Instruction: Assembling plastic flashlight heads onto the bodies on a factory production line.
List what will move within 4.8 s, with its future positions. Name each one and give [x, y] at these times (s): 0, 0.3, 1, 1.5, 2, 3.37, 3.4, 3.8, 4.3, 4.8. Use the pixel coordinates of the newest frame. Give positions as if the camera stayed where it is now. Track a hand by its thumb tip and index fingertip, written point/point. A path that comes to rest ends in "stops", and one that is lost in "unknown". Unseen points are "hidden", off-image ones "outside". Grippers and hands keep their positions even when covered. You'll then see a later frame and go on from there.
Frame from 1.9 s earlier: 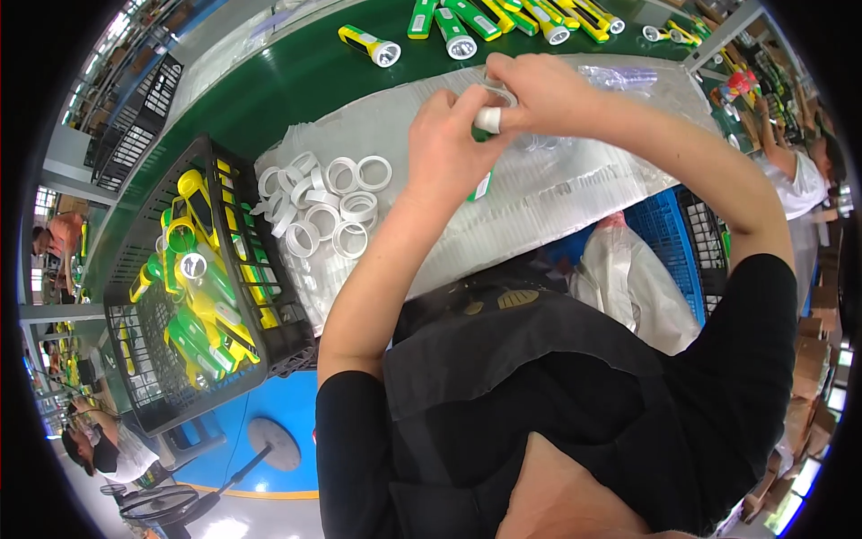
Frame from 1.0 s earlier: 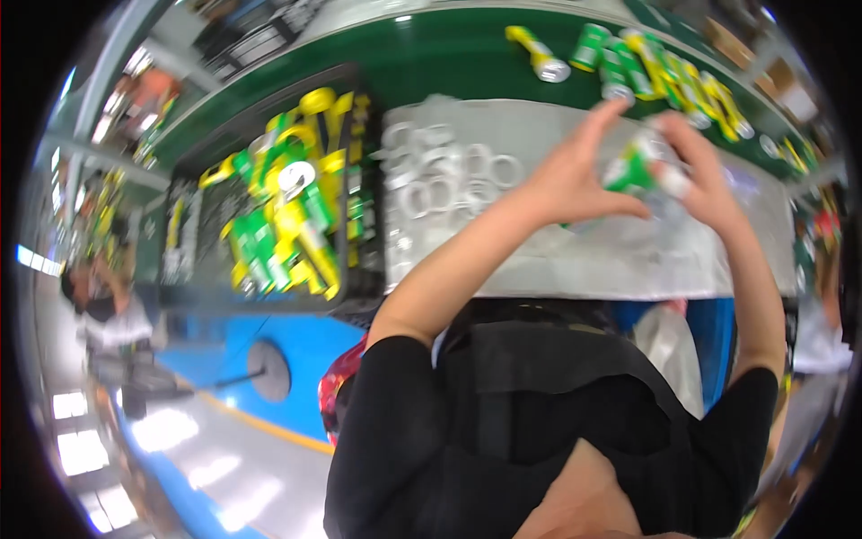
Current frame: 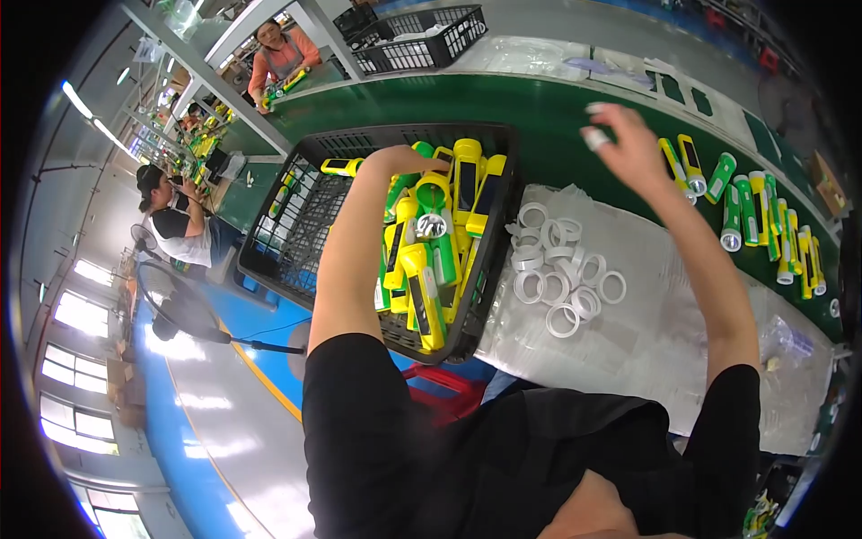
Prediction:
green and yellow flashlight: [466, 175] [473, 175] [445, 148] [647, 395] [698, 402] [693, 416] [693, 416] [673, 404] [685, 353] [686, 337]
green and yellow flashlight: hidden hidden [426, 113] [695, 379] [682, 282] [697, 282] stops
white plastic ring: [612, 287] [612, 287] [612, 287] [612, 287] [612, 287] [612, 287] [612, 287] [612, 287] [647, 296] [690, 307]
left hand: [449, 166]/[422, 172] [460, 173]/[437, 174] [451, 160]/[429, 129] [649, 393]/[671, 379] [677, 276]/[692, 249] [698, 351]/[714, 327] [700, 352]/[715, 328] [685, 379]/[704, 365] [661, 321]/[675, 290] [679, 334]/[687, 310]
right hand: [592, 132]/[597, 111] [475, 175]/[478, 156] [590, 225]/[580, 223] [665, 338]/[628, 339] [718, 400]/[708, 354] [720, 397]/[713, 372] [720, 396]/[713, 371] [683, 381]/[681, 357] [701, 341]/[690, 308] [691, 323]/[700, 292]

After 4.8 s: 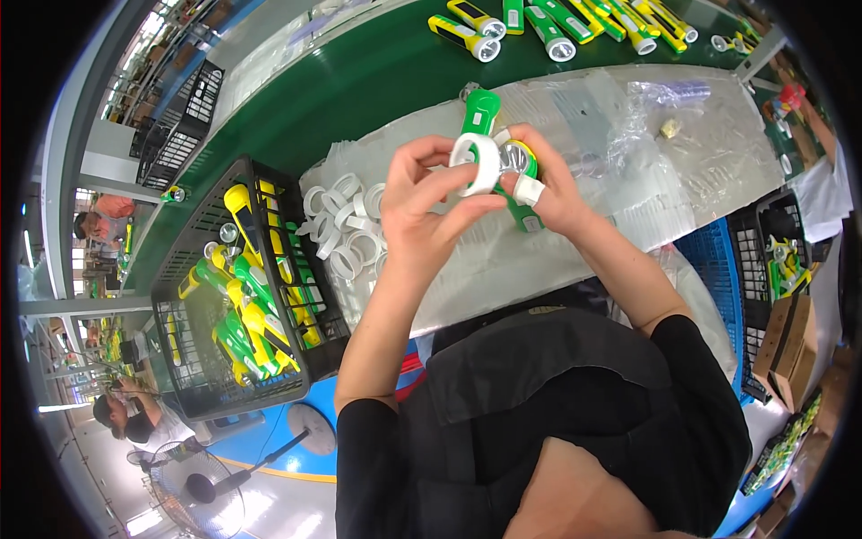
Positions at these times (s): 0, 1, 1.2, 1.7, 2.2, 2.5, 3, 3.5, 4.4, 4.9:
green and yellow flashlight: [519, 189] [511, 188] [519, 187] [536, 194] [539, 197] [539, 198] [539, 198] [564, 209] [486, 28] [486, 28]
green and yellow flashlight: [478, 119] [478, 119] [478, 119] [478, 119] [478, 119] [478, 119] [478, 119] [478, 119] [526, 178] [550, 259]
white plastic ring: [474, 164] [486, 152] [494, 152] [543, 155] [547, 149] [546, 152] [549, 151] [596, 177] [506, 41] [506, 41]
left hand: [495, 196]/[478, 168] [504, 190]/[489, 157] [508, 193]/[499, 154] [549, 197]/[546, 157] [557, 182]/[551, 146] [557, 182]/[551, 146] [558, 181]/[551, 150] [574, 286]/[587, 201] [530, 205]/[506, 165] [513, 164]/[536, 173]
right hand: [499, 176]/[493, 135] [492, 185]/[478, 141] [498, 180]/[489, 122] [562, 175]/[545, 141] [550, 156]/[586, 126] [538, 159]/[584, 125] [553, 161]/[561, 121] [592, 195]/[562, 150] [510, 142]/[505, 151] [542, 236]/[517, 214]

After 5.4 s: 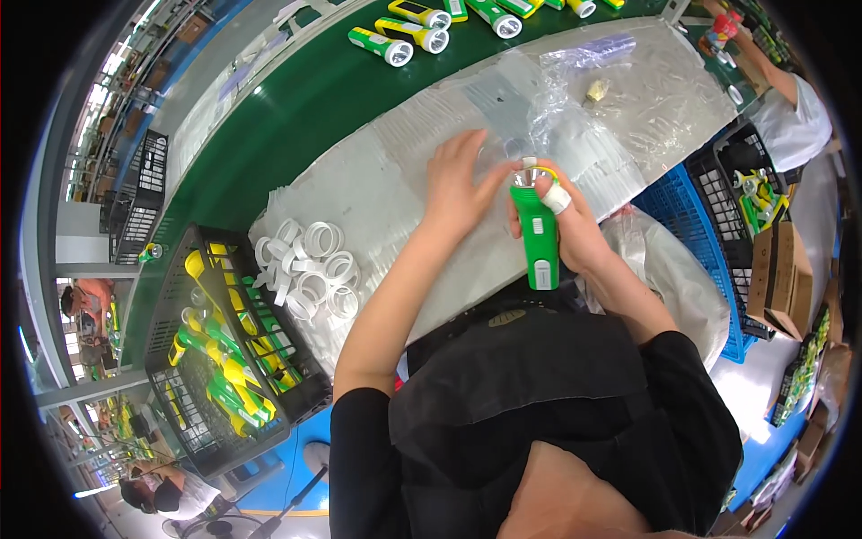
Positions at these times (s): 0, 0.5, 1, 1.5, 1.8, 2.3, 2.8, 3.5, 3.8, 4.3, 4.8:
green and yellow flashlight: [537, 232] [543, 229] [485, 268] [433, 187] [429, 192] [436, 194] [456, 190] [469, 184] [473, 182] [470, 178] [524, 194]
white plastic ring: hidden hidden hidden [327, 234] [345, 178] [402, 171] [441, 159] [456, 137] [460, 140] [455, 141] [510, 157]
left hand: [496, 159]/[483, 133] [487, 168]/[478, 133] [447, 233]/[465, 204] [337, 238]/[321, 200] [366, 196]/[342, 167] [426, 211]/[403, 179] [458, 193]/[435, 161] [471, 178]/[447, 148] [474, 172]/[451, 144] [473, 168]/[449, 143] [525, 276]/[499, 173]
right hand: [543, 172]/[513, 167] [545, 179]/[514, 174] [451, 227]/[434, 224] [398, 168]/[385, 147] [398, 182]/[383, 159] [423, 171]/[393, 135] [470, 172]/[449, 149] [450, 151]/[470, 116] [452, 163]/[460, 124] [440, 146]/[453, 94] [498, 185]/[458, 146]

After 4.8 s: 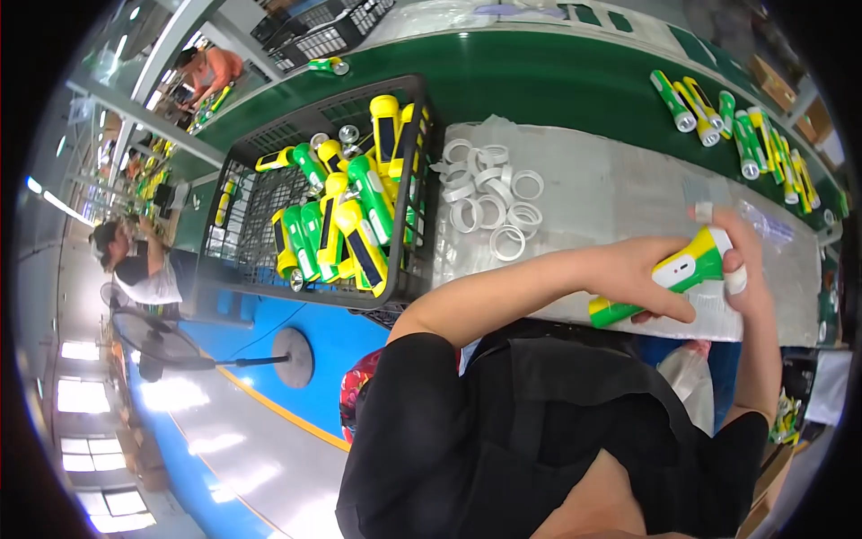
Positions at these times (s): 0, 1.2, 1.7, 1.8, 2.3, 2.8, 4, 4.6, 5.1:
green and yellow flashlight: [667, 276] [661, 100] stops
yellow and green flashlight: [407, 140] [398, 131] [367, 122] [347, 93] [667, 190] [682, 296] [674, 294] [641, 240] [659, 209]
yellow and green flashlight: [385, 132] [379, 124] [345, 120] [331, 103] [591, 146] [597, 171] stops
white plastic ring: [719, 244] [663, 115] stops
white plastic ring: [527, 185] [527, 185] [527, 185] [527, 185] [527, 185] [527, 185] [527, 185] [527, 185] [621, 156]
left hand: [679, 320]/[691, 248] [405, 148]/[389, 130] [373, 130]/[355, 117] [352, 106]/[338, 93] [606, 168]/[591, 153] [683, 234]/[686, 231] [660, 256]/[678, 241] [607, 203]/[610, 164] [619, 169]/[612, 142]
right hand: [715, 253]/[699, 212] [594, 167]/[598, 147] [596, 175]/[596, 155] [593, 175]/[591, 157] [670, 155]/[657, 149] [665, 269]/[657, 254] [679, 268]/[657, 247] [644, 218]/[623, 195] [637, 193]/[636, 169]

